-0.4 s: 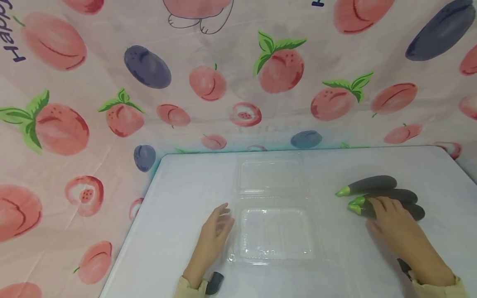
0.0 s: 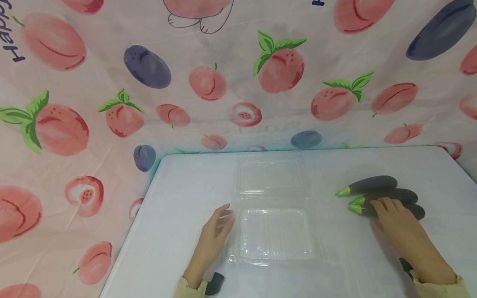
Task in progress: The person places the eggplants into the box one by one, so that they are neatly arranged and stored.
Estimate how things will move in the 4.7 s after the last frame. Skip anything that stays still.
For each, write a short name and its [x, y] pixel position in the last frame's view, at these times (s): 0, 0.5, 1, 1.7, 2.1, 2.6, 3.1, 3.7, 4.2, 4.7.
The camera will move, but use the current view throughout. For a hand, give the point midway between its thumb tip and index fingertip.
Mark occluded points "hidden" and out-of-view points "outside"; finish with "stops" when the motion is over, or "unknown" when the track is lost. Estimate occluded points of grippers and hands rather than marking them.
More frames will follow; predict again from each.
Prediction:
dark eggplant with green stem: [389, 211] [389, 211] [388, 209] [388, 209] [389, 209] [386, 207] [379, 202] [364, 204] [355, 202] [344, 198]
right hand: [373, 214] [374, 212] [375, 210] [374, 210] [374, 210] [371, 208] [364, 203] [351, 204] [342, 202] [331, 199]

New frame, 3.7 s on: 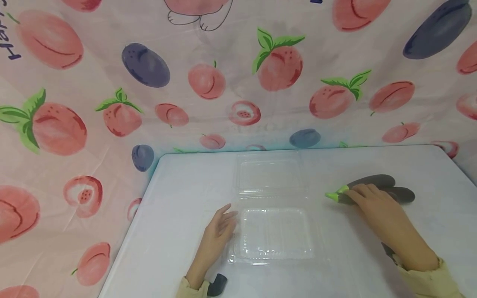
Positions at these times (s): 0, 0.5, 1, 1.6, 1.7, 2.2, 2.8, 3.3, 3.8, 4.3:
dark eggplant with green stem: [364, 199] [355, 198] [346, 195] [332, 197] [330, 197] [323, 199] [314, 198] [305, 197] [298, 196] [291, 196]
right hand: [351, 200] [342, 199] [331, 195] [318, 198] [316, 198] [309, 199] [300, 198] [292, 199] [285, 198] [278, 198]

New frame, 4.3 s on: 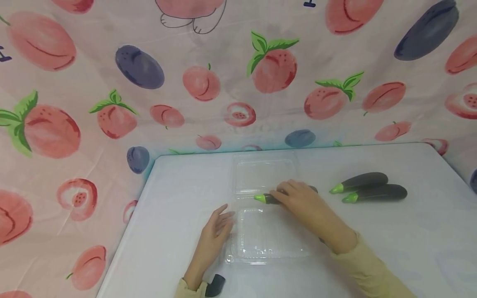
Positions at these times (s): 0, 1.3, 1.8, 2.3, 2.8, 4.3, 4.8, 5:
dark eggplant with green stem: [288, 197] [274, 200] [272, 204] [271, 209] [270, 210] [271, 213] stops
right hand: [276, 199] [262, 204] [261, 207] [262, 210] [262, 211] stops

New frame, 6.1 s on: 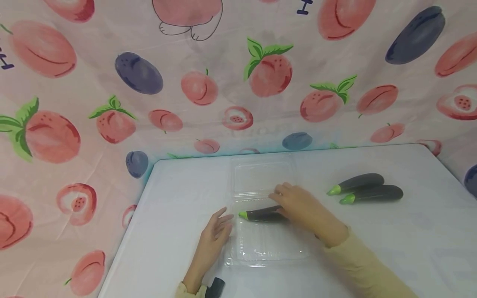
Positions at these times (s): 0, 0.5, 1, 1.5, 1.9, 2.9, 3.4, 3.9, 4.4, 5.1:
right hand: [276, 205] [285, 201] [295, 199] [305, 197] [314, 197] [332, 199] [337, 198] [345, 199] [350, 199] [356, 197]

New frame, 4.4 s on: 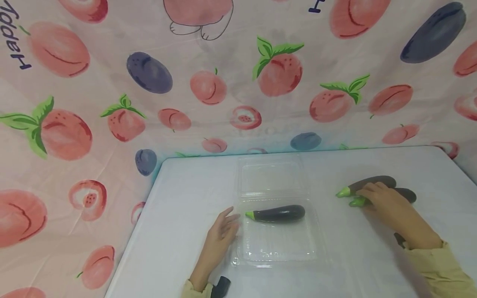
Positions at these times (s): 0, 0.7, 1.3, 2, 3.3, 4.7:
dark eggplant with green stem: [385, 197] [386, 198] [387, 201] [388, 203] [378, 199] [348, 192]
right hand: [361, 202] [367, 200] [366, 199] [366, 199] [357, 193] [327, 190]

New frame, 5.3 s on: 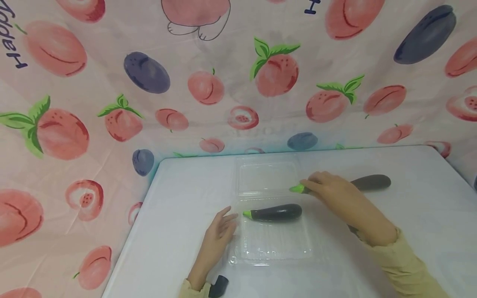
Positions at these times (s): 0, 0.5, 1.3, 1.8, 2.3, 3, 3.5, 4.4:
dark eggplant with green stem: [328, 190] [318, 191] [303, 195] [294, 197] [288, 201] [282, 207] [279, 212] [278, 223]
right hand: [307, 189] [298, 194] [284, 199] [276, 202] [270, 207] [265, 213] [263, 216] [261, 226]

